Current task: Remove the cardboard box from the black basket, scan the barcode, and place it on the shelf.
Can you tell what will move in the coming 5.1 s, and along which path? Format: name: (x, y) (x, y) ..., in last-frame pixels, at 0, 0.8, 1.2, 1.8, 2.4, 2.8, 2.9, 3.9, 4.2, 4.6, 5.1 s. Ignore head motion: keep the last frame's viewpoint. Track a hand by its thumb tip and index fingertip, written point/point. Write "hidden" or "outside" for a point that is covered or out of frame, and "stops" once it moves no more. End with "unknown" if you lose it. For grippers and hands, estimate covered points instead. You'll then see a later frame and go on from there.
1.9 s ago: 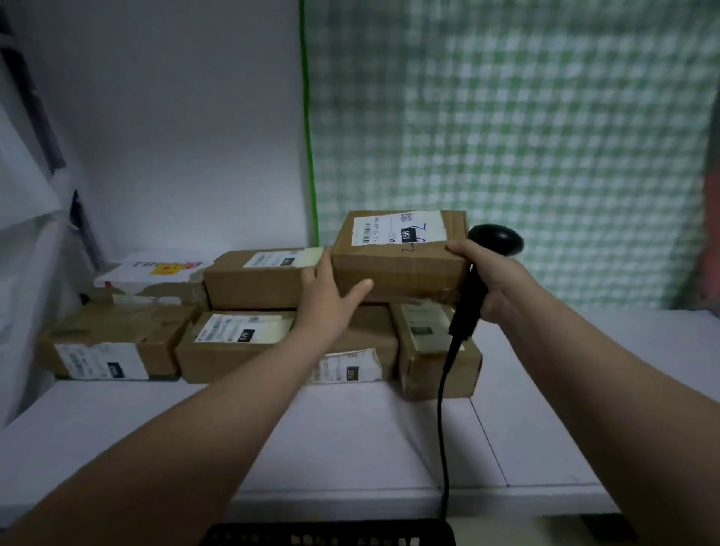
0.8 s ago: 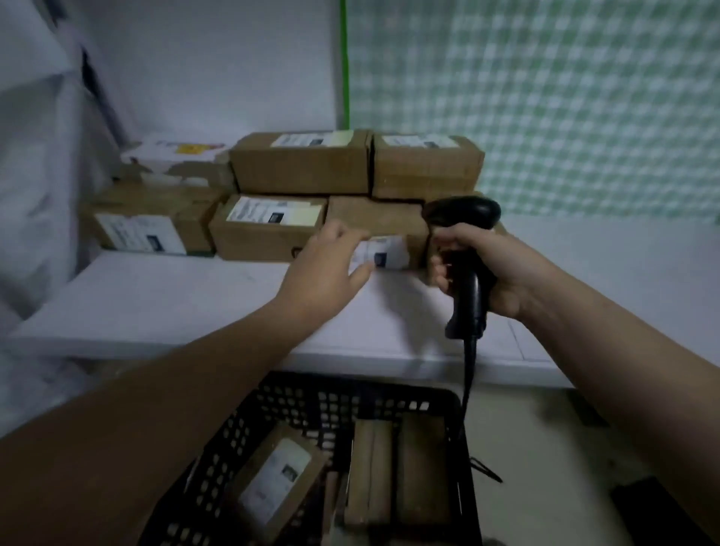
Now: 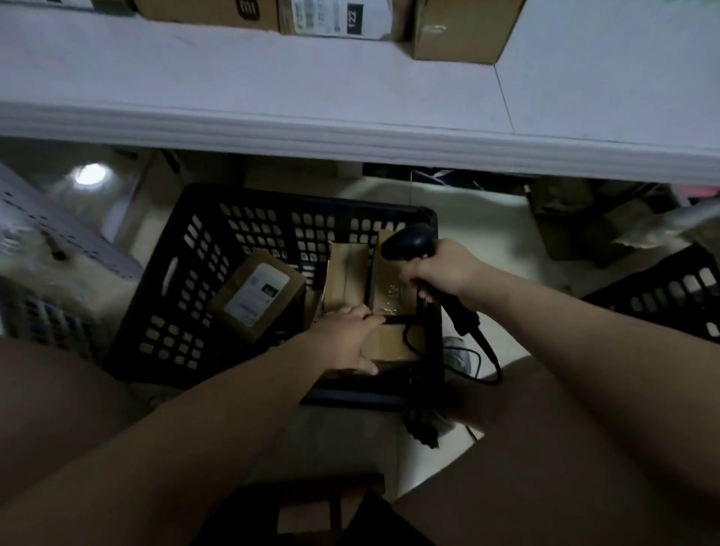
black barcode scanner: (425, 266) (353, 131) (350, 96) (310, 76) (310, 80) (279, 68) (248, 40) outside outside outside outside
flat cardboard box with yellow-cornered label: (389, 343) (214, 118) (216, 50) outside (155, 2) (143, 21) (136, 18) outside outside outside outside
left hand: (377, 367)/(383, 312) (134, 54)/(122, 31) (198, 92)/(204, 80) (152, 54)/(93, 8) (150, 53)/(94, 5) (146, 64)/(106, 45) (113, 41)/(55, 22) outside outside outside outside
right hand: (405, 279)/(413, 277) (296, 149)/(299, 119) (291, 90)/(316, 56) (270, 79)/(279, 98) (272, 89)/(285, 114) (247, 85)/(260, 87) (213, 57)/(231, 62) outside outside outside outside

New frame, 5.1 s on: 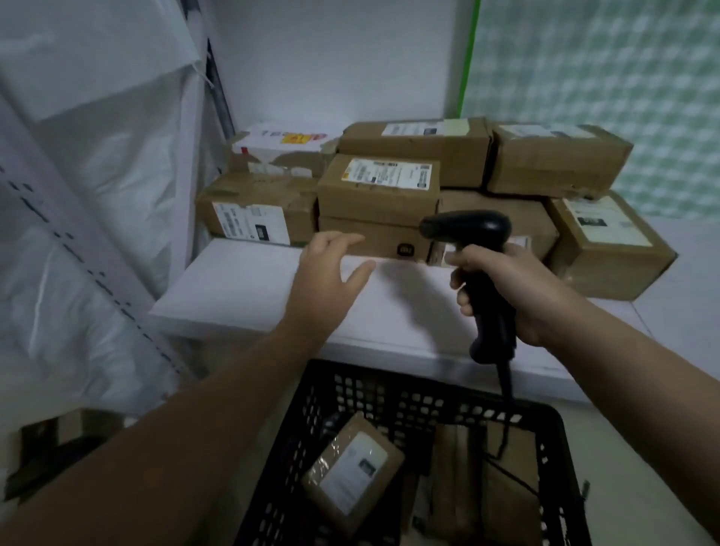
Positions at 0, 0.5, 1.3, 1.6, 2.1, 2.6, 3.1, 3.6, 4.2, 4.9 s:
black barcode scanner: (479, 268) (437, 495) (417, 488) (412, 488) (421, 485) (466, 440) (632, 353) (592, 354) (558, 366) (575, 397)
worn taped cardboard box with 010 label: (352, 471) (352, 471) (358, 467) (376, 492) (384, 481) (383, 453) (447, 327) (431, 312) (412, 303) (411, 304)
left hand: (369, 258)/(361, 238) (347, 487)/(339, 458) (352, 496)/(313, 458) (370, 503)/(339, 476) (373, 502)/(356, 458) (356, 493)/(356, 424) (462, 359)/(473, 287) (430, 386)/(383, 316) (416, 278)/(395, 243) (405, 269)/(386, 240)
right hand: (445, 259)/(448, 266) (411, 501)/(420, 510) (399, 490)/(403, 493) (394, 492)/(396, 491) (404, 492)/(406, 496) (435, 456)/(440, 432) (566, 361)/(599, 324) (541, 356)/(573, 333) (527, 378)/(535, 402) (539, 402)/(545, 432)

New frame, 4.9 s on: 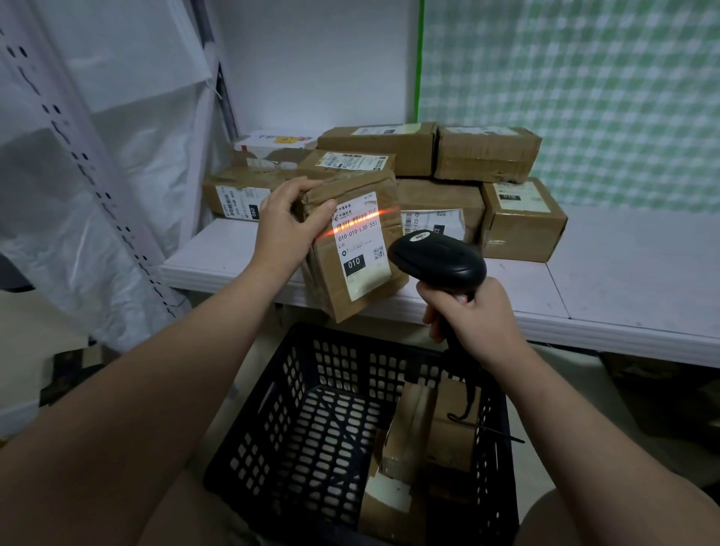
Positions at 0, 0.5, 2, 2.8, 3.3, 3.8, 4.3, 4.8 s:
black barcode scanner: (443, 281) (440, 282) (350, 134) (341, 131) (392, 310) (489, 394) (510, 384) (460, 308)
worn taped cardboard box with 010 label: (354, 244) (354, 246) (273, 114) (270, 120) stops
cardboard box with large white 507 label: (453, 424) (453, 424) (453, 424) (453, 424) (453, 424) (453, 424) (445, 411) (399, 368)
left hand: (334, 200)/(324, 183) (335, 204)/(328, 185) (299, 130)/(276, 91) (291, 130)/(274, 101) (325, 309)/(321, 296) (436, 420)/(422, 397) (457, 444)/(433, 401) (378, 370)/(379, 324)
right hand: (418, 284)/(427, 310) (416, 287)/(423, 308) (329, 123)/(335, 135) (319, 122)/(326, 132) (372, 322)/(388, 333) (469, 397)/(484, 409) (486, 383)/(497, 393) (438, 314)/(447, 328)

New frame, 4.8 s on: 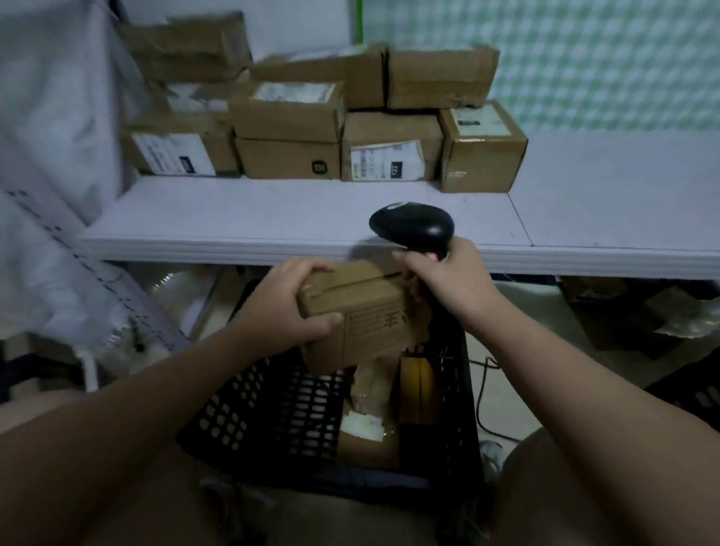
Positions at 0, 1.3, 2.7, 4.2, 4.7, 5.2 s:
black barcode scanner: (420, 242) (393, 185) (362, 193) (515, 90) (509, 138) (491, 144)
cardboard box with large white 507 label: (360, 313) (311, 190) (255, 154) (413, 104) (410, 84) (397, 84)
left hand: (337, 317)/(334, 270) (278, 197)/(261, 199) (283, 205)/(220, 163) (408, 159)/(438, 41) (409, 112)/(434, 44) (399, 107)/(415, 52)
right hand: (396, 251)/(407, 266) (365, 179)/(373, 173) (337, 199)/(347, 217) (466, 86)/(475, 79) (489, 119)/(492, 122) (464, 135)/(467, 138)

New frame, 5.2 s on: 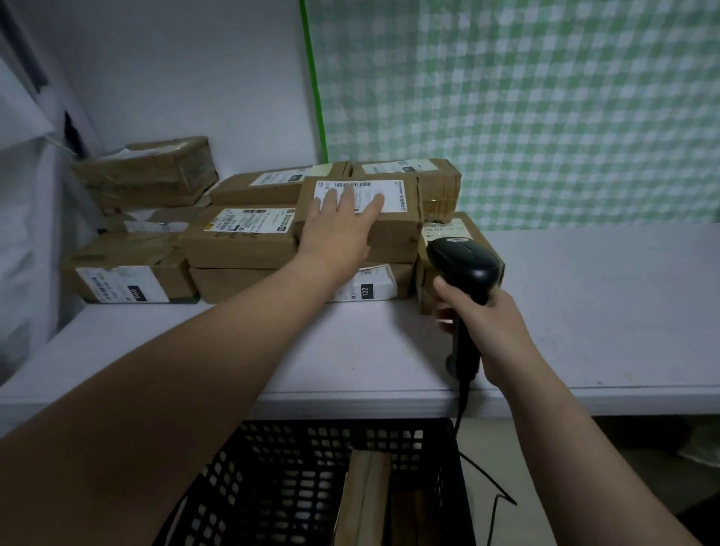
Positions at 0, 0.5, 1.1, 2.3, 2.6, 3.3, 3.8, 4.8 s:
black barcode scanner: (466, 288) (417, 479) (415, 497) (367, 433) (407, 385) (359, 402) (352, 394) (365, 400)
long taped cardboard box with 010 label: (363, 498) (363, 498) (366, 497) (274, 442) (301, 356) (308, 344) (268, 316) (250, 321)
left hand: (364, 240)/(376, 188) (332, 497)/(330, 464) outside/(346, 501) outside/(188, 460) (271, 462)/(285, 394) (269, 383)/(262, 382) (280, 391)/(209, 327) (274, 399)/(202, 334)
right hand: (435, 281)/(439, 278) (395, 502)/(399, 509) (403, 525)/(407, 513) (330, 448)/(336, 428) (373, 387)/(375, 375) (322, 405)/(324, 392) (315, 393)/(325, 402) (324, 412)/(345, 413)

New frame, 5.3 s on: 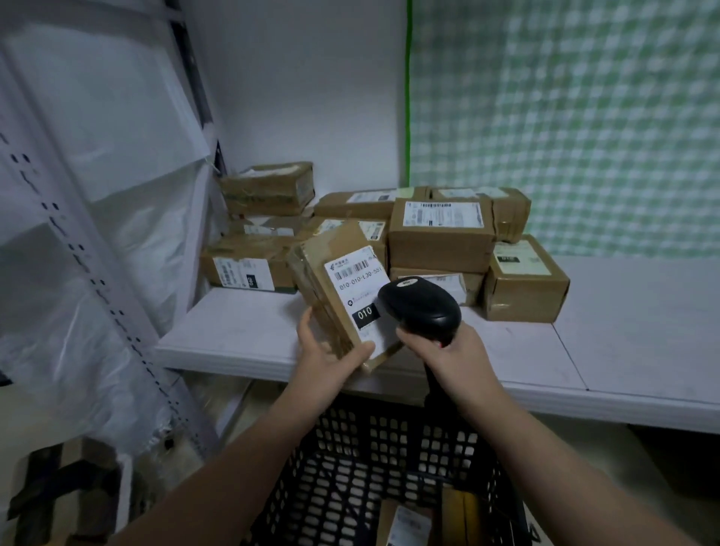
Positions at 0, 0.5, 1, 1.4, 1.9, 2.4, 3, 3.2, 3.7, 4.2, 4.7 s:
black barcode scanner: (425, 326) (430, 274) (403, 228) (429, 230) (428, 232) (432, 394) (447, 504) (450, 512) (445, 507) (421, 492) (416, 426)
long taped cardboard box with 010 label: (345, 293) (353, 261) (347, 263) (344, 221) (343, 214) stops
cardboard box with 010 label and pale yellow strip: (405, 526) (405, 526) (405, 526) (405, 526) (405, 526) (405, 526) outside outside outside (335, 500) (321, 397)
left hand: (370, 345)/(316, 302) (381, 284)/(335, 264) (340, 293)/(344, 205) (343, 216)/(358, 186) (352, 207)/(362, 183) (358, 405)/(357, 387) outside outside outside/(376, 537) (328, 522)/(305, 493) (313, 430)/(282, 400)
right hand: (396, 330)/(405, 314) (391, 262)/(393, 250) (363, 230)/(371, 223) (411, 222)/(424, 237) (410, 223)/(417, 229) (415, 408)/(426, 419) (433, 517)/(436, 522) (436, 525)/(439, 533) (434, 521)/(437, 529) (397, 496)/(408, 502) (387, 432)/(402, 464)

